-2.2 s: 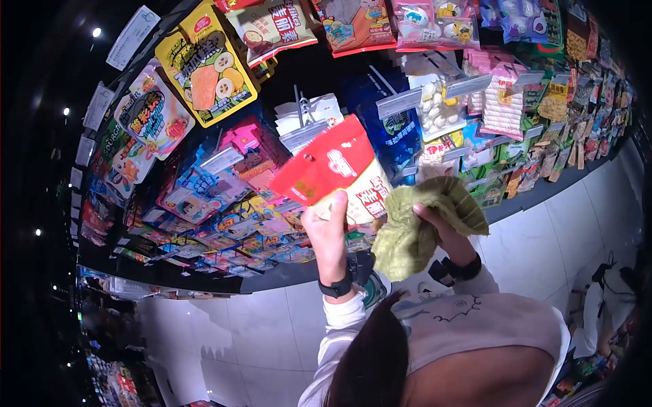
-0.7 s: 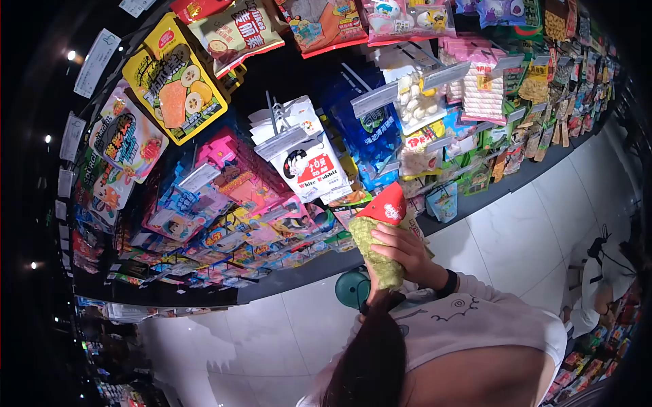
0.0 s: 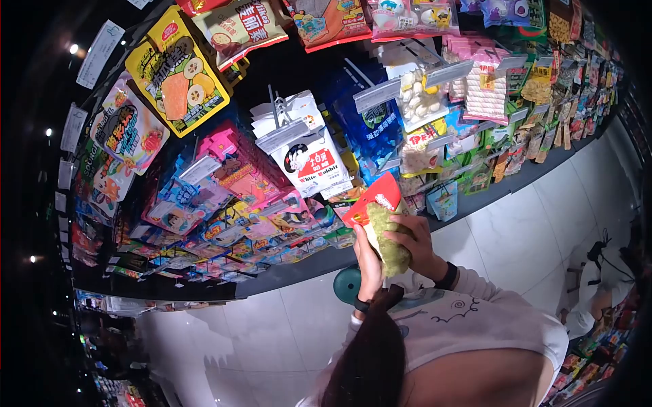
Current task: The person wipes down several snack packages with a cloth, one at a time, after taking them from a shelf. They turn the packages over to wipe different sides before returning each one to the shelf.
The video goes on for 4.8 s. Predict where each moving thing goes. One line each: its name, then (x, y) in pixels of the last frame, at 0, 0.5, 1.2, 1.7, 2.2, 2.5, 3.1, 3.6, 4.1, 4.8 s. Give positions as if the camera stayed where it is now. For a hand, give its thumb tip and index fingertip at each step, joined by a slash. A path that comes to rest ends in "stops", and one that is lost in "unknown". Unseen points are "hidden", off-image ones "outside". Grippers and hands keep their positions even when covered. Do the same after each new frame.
red and cream Mylikes snack bag: (379, 211) (385, 211) (396, 225) (405, 204) (384, 215) (408, 228) (417, 219) (431, 212) (401, 213) (352, 186)
green cleaning cloth: (389, 239) (391, 249) (424, 240) (432, 251) (406, 243) (437, 234) (405, 285) (403, 247) (423, 228) (398, 231)
left hand: (353, 227)/(373, 217) (367, 228)/(384, 218) (387, 224)/(380, 216) (415, 232)/(410, 216) (390, 239)/(390, 225) (409, 247)/(407, 229) (411, 239)/(417, 224) (418, 256)/(416, 232) (397, 233)/(390, 215) (420, 249)/(346, 197)
right hand: (392, 246)/(388, 229) (392, 257)/(391, 242) (412, 232)/(399, 227) (415, 242)/(421, 210) (399, 238)/(399, 209) (439, 219)/(437, 200) (419, 276)/(410, 271) (414, 253)/(412, 224) (423, 233)/(425, 212) (382, 255)/(369, 187)

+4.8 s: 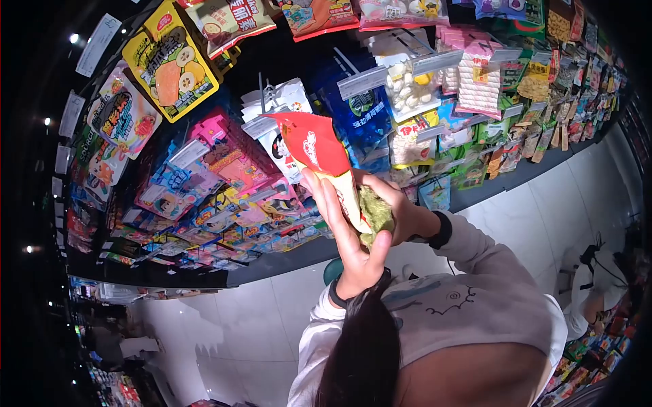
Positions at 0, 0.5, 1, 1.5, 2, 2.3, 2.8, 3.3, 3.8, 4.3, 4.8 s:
red and cream Mylikes snack bag: (328, 168) (279, 108) (232, 22) (215, 25) (219, 30) (227, 27) (223, 24) (228, 23) (227, 22) (213, 17) (214, 19)
green cleaning cloth: (375, 216) (355, 157) (229, 85) (220, 74) (229, 80) (235, 82) (232, 68) (244, 79) (245, 82) (242, 74) (243, 76)
left hand: (393, 233)/(321, 178) (370, 209)/(345, 148) outside outside outside outside outside outside outside outside outside
right hand: (359, 239)/(347, 171) (332, 151)/(314, 127) (236, 8)/(222, 7) (227, 1)/(217, 0) (231, 12)/(228, 7) (238, 16)/(234, 11) outside/(238, 6) (241, 16)/(237, 9) (247, 16)/(241, 10) (242, 2)/outside (245, 7)/outside

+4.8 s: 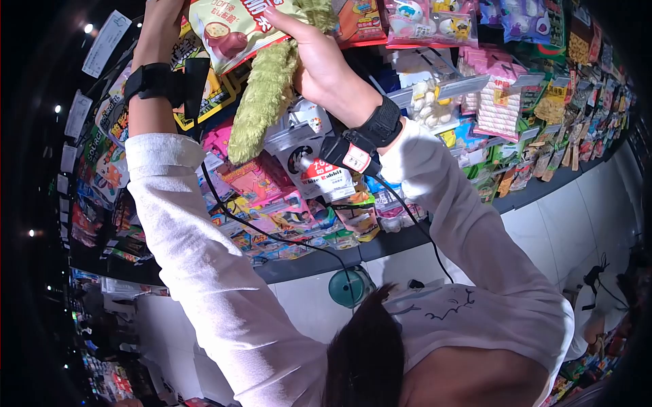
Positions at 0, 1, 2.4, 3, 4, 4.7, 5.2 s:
red and cream Mylikes snack bag: (234, 24) (253, 28) (250, 42) stops
green cleaning cloth: (265, 92) (287, 113) (387, 88) (433, 208) (406, 249) (441, 245) (418, 220)
red Crayon Shin-chan snack bag: (360, 21) (360, 21) (364, 14) (372, 116) (386, 189) (380, 214) (374, 206)
left hand: outside outside (363, 20)/(324, 22) (395, 164)/(368, 143) (402, 238)/(381, 210) (395, 256)/(380, 225) (372, 237)/(391, 213)
right hand: (270, 15)/(267, 5) (272, 55)/(263, 56) (372, 44)/(373, 33) (423, 182)/(414, 157) (398, 243)/(399, 216) (421, 221)/(413, 190) (402, 208)/(404, 187)

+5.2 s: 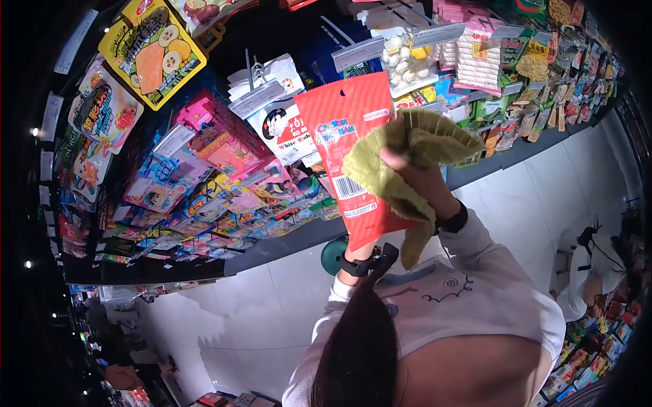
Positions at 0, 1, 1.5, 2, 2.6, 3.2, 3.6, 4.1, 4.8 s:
green cleaning cloth: (402, 168) (425, 209) (447, 209) (444, 101) (344, 134) (340, 158) (418, 222) (454, 136) (468, 177)
red Crayon Shin-chan snack bag: (354, 158) (370, 129) (360, 140) (354, 151) (347, 166) (351, 159) (364, 145) (385, 151) (354, 156)
left hand: (354, 191)/(374, 167) (397, 211)/(371, 167) (394, 213)/(363, 169) (392, 230)/(358, 183) (385, 226)/(348, 188) (392, 225)/(362, 190) (403, 226)/(367, 181) (413, 238)/(383, 183) (396, 238)/(355, 192)
right hand: (383, 155)/(384, 135) (402, 246)/(414, 189) (442, 204)/(446, 187) (459, 88)/(445, 71) (359, 117)/(343, 80) (379, 160)/(349, 153) (440, 214)/(441, 222) (469, 141)/(461, 113) (473, 165)/(456, 148)

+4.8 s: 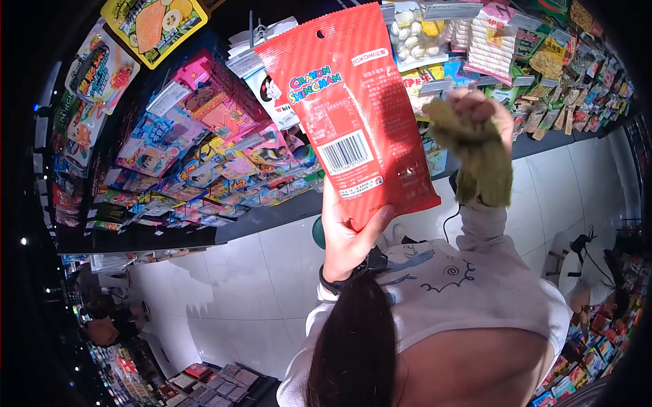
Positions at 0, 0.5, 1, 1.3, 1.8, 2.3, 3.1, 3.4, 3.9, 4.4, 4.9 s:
green cleaning cloth: (474, 151) (449, 150) (447, 84) (404, 123) (419, 203) (454, 126) (412, 196) (379, 184) (425, 179) (453, 180) (461, 157)
red Crayon Shin-chan snack bag: (351, 117) (339, 127) (359, 125) (349, 126) (349, 117) (370, 122) (352, 148) (364, 153) (347, 152) (405, 129) (391, 95)
left hand: (390, 209)/(350, 155) (385, 214)/(342, 164) (398, 214)/(362, 165) (396, 211)/(360, 164) (388, 199)/(355, 157) (392, 216)/(359, 159) (373, 209)/(333, 163) (342, 208)/(363, 178) (318, 208)/(339, 168) (398, 188)/(378, 159) (392, 150)/(379, 142)
right hand: (479, 139)/(463, 119) (447, 151)/(433, 124) (462, 88)/(456, 57) (438, 115)/(415, 89) (445, 205)/(431, 194) (459, 137)/(450, 116) (408, 205)/(398, 173) (400, 189)/(397, 169) (429, 183)/(429, 168) (431, 168)/(435, 161) (436, 148)/(438, 136)

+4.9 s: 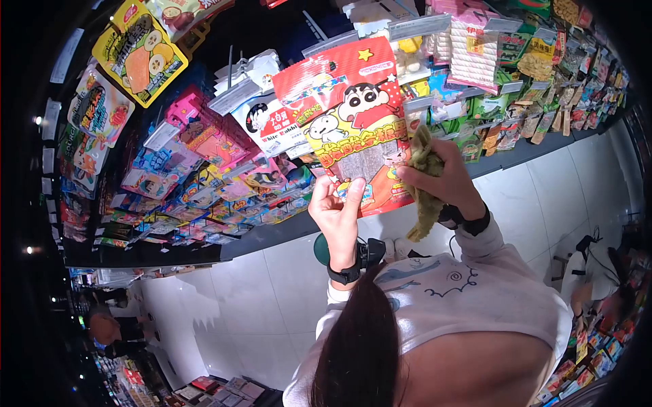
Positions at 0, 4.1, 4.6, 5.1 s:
green cleaning cloth: (426, 183) hidden hidden (447, 60)
red Crayon Shin-chan snack bag: (354, 127) hidden (272, 5) (272, 5)

